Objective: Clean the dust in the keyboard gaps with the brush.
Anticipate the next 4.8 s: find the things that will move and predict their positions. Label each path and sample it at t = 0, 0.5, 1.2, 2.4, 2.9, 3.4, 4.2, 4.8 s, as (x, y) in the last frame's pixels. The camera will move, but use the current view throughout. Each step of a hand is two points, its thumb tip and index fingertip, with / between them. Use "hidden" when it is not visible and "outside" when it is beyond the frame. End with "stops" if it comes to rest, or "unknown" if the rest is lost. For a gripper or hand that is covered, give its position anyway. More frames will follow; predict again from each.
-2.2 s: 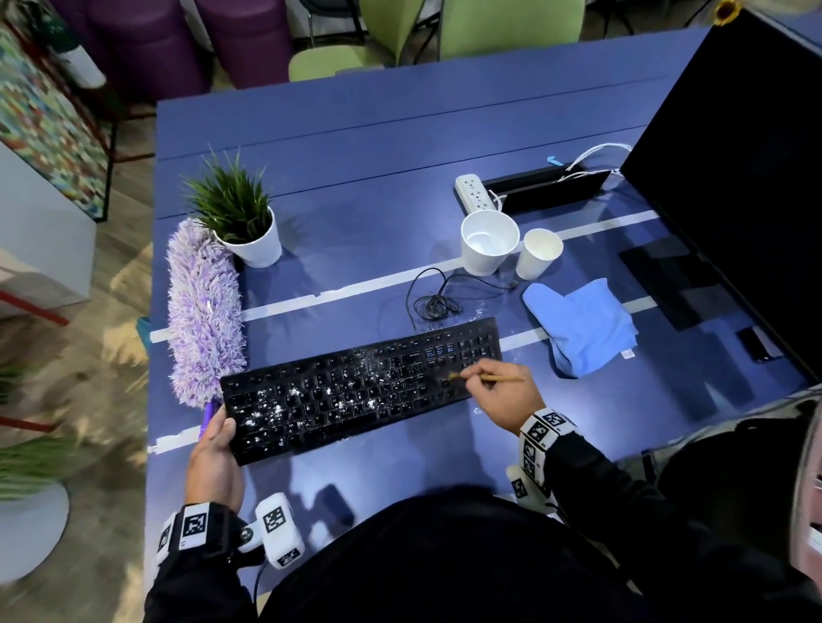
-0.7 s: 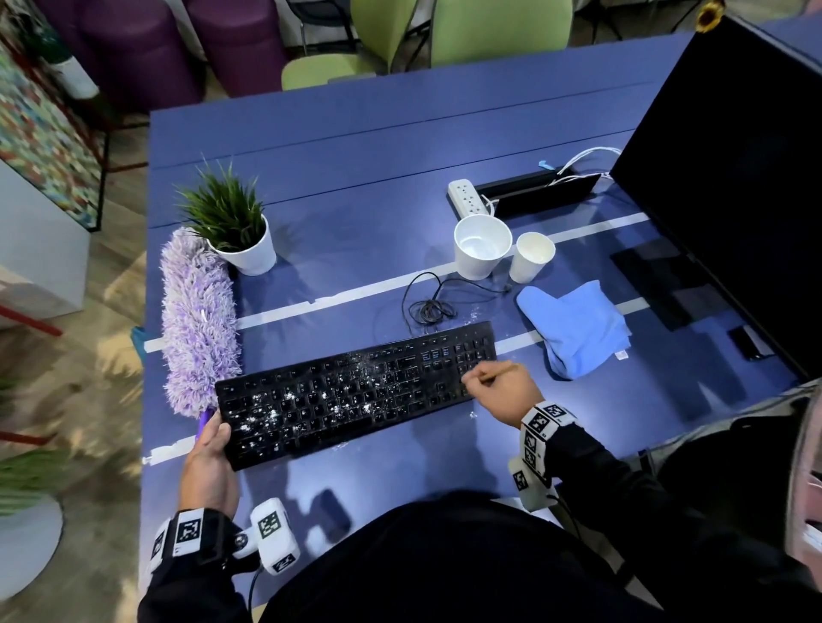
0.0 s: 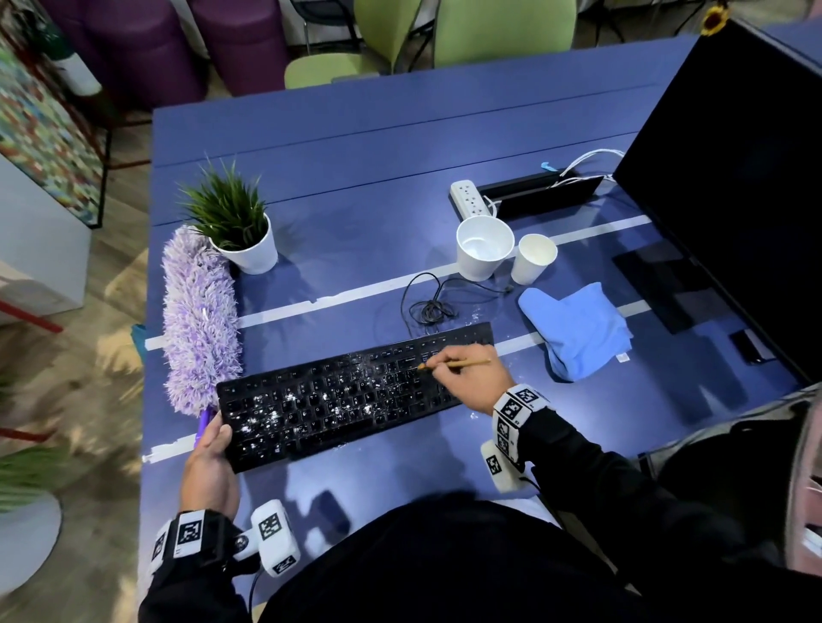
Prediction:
black keyboard: (358, 396) (360, 394) (361, 396) (376, 395) (377, 399) (378, 396) (386, 395) (385, 395)
small wooden-handled brush: (452, 364) (469, 348) (455, 392) (444, 420) (420, 413) (429, 414) stops
left hand: (232, 433)/(233, 408) (230, 434)/(230, 409) (232, 439)/(239, 410) (243, 445)/(243, 423) (246, 453)/(243, 432) (244, 452)/(241, 432) (255, 452)/(250, 433) (256, 446)/(251, 428)
right hand: (438, 366)/(429, 371) (455, 346)/(450, 351) (439, 395)/(435, 404) (431, 423)/(431, 427) (407, 415)/(406, 420) (419, 413)/(420, 418) (419, 421)/(415, 427) (422, 418)/(406, 417)

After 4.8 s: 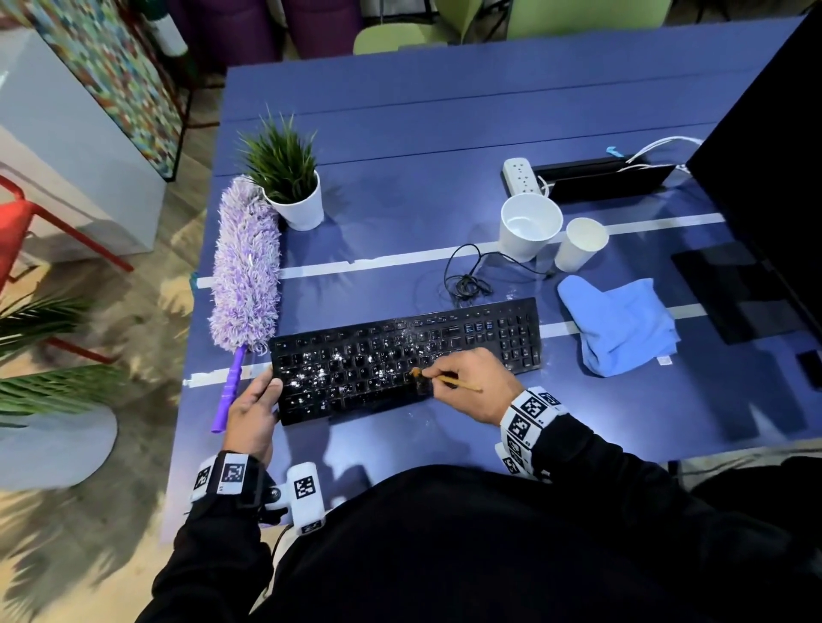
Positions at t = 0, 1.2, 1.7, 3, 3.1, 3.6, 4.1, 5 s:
small wooden-handled brush: (447, 380) (469, 379) (470, 365) (478, 365) (473, 363) (470, 356) (470, 347) (485, 340)
right hand: (438, 382)/(423, 379) (455, 383)/(450, 383) (460, 367)/(457, 373) (467, 367)/(462, 372) (459, 364)/(456, 368) (460, 354)/(457, 363) (462, 345)/(461, 351) (470, 342)/(467, 347)

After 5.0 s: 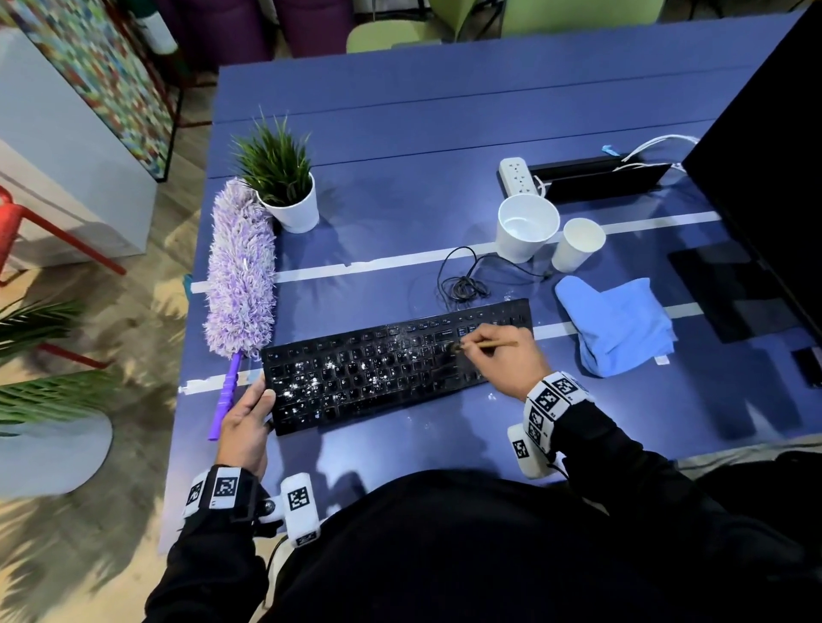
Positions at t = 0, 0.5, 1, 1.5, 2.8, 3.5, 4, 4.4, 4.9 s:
small wooden-handled brush: (484, 344) (480, 335) (488, 354) (495, 348) (469, 342) (442, 339) (430, 335) (430, 325) (415, 346)
right hand: (469, 346)/(466, 351) (473, 333)/(469, 337) (474, 355)/(471, 364) (479, 348)/(474, 351) (454, 339)/(449, 342) (426, 338)/(421, 340) (415, 332)/(414, 339) (418, 322)/(416, 324) (398, 347)/(390, 344)

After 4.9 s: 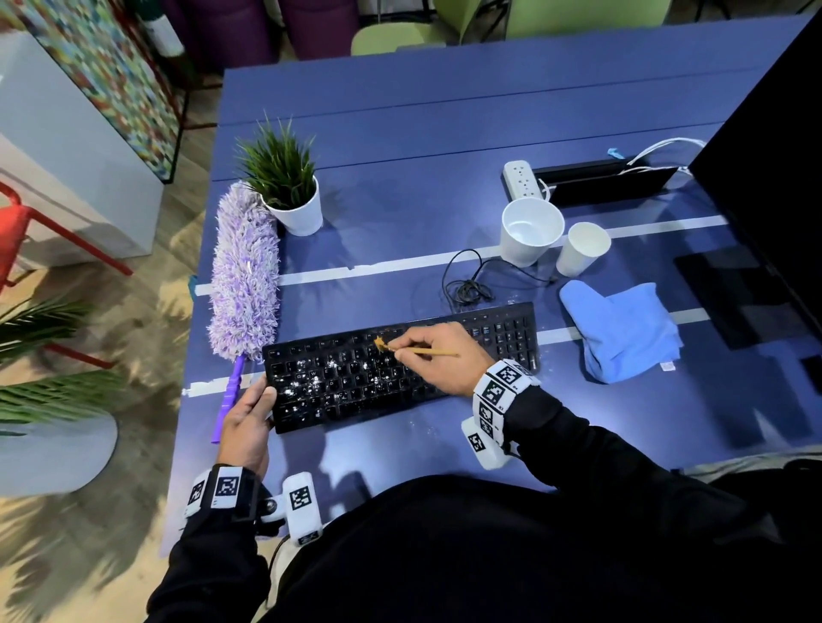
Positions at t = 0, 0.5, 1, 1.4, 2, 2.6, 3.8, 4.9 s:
small wooden-handled brush: (417, 351) (433, 347) (438, 360) (441, 363) (455, 363) (464, 364) (469, 346) (439, 374)
right hand: (400, 351)/(392, 349) (420, 349)/(412, 350) (427, 359)/(422, 365) (429, 366)/(424, 369) (441, 363)/(435, 366) (454, 362)/(450, 368) (456, 344)/(450, 348) (427, 377)/(419, 382)

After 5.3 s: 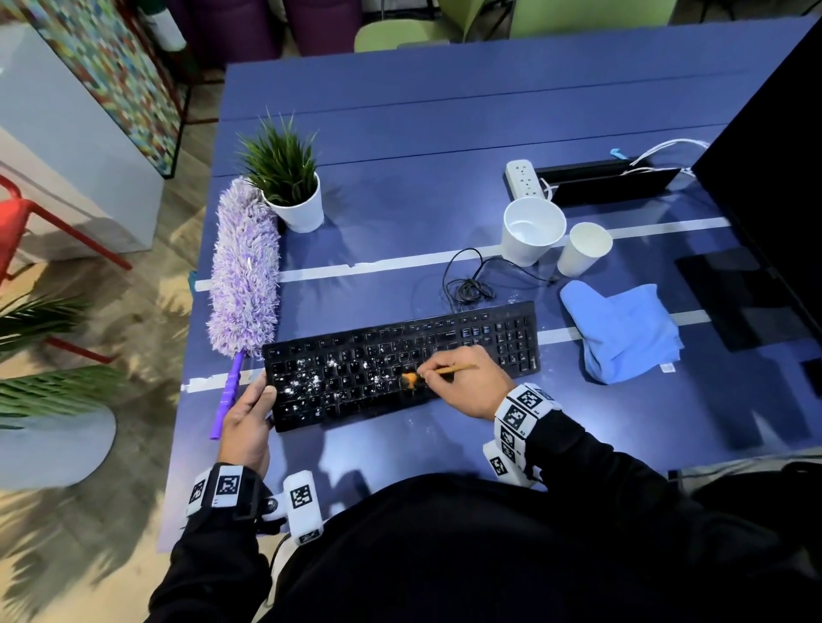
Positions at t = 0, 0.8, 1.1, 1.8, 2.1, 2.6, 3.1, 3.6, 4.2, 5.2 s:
black keyboard: (402, 365) (403, 364) (403, 363) (404, 363) (406, 363) (419, 364) (423, 366) (422, 359) stops
small wooden-handled brush: (438, 371) (462, 363) (471, 359) (440, 370) (436, 359) (456, 362) (455, 368) (423, 377) (425, 372) (428, 381)
left hand: (275, 392)/(269, 373) (273, 392)/(269, 373) (274, 390)/(270, 369) (275, 392)/(270, 375) (276, 391)/(269, 374) (296, 405)/(293, 373) (301, 418)/(299, 395) (297, 405)/(295, 383) (298, 399)/(297, 377) (292, 395)/(293, 370)
right hand: (428, 371)/(418, 376) (448, 363)/(439, 365) (459, 357)/(454, 362) (425, 373)/(413, 373) (420, 360)/(415, 368) (444, 363)/(433, 363) (444, 371)/(444, 373) (413, 380)/(409, 380) stops

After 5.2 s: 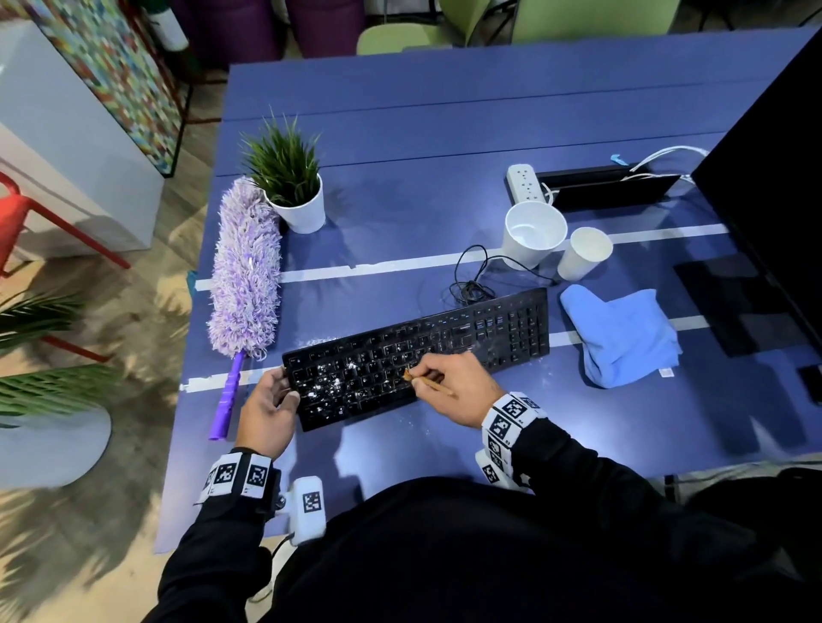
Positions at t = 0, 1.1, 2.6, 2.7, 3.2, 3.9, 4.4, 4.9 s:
small wooden-handled brush: (430, 383) (446, 370) (403, 402) (401, 393) (392, 389) (414, 368) (404, 381) (407, 375)
left hand: (293, 395)/(294, 371) (295, 391)/(298, 365) (294, 390)/(296, 364) (295, 390)/(297, 363) (295, 389)/(299, 360) (295, 388)/(299, 360) (293, 390)/(297, 362) (293, 381)/(294, 354)
right hand: (419, 382)/(415, 383) (429, 375)/(427, 377) (392, 403)/(383, 405) (391, 395)/(380, 398) (378, 390)/(370, 390) (401, 371)/(395, 370) (391, 385)/(383, 387) (395, 380)/(387, 378)

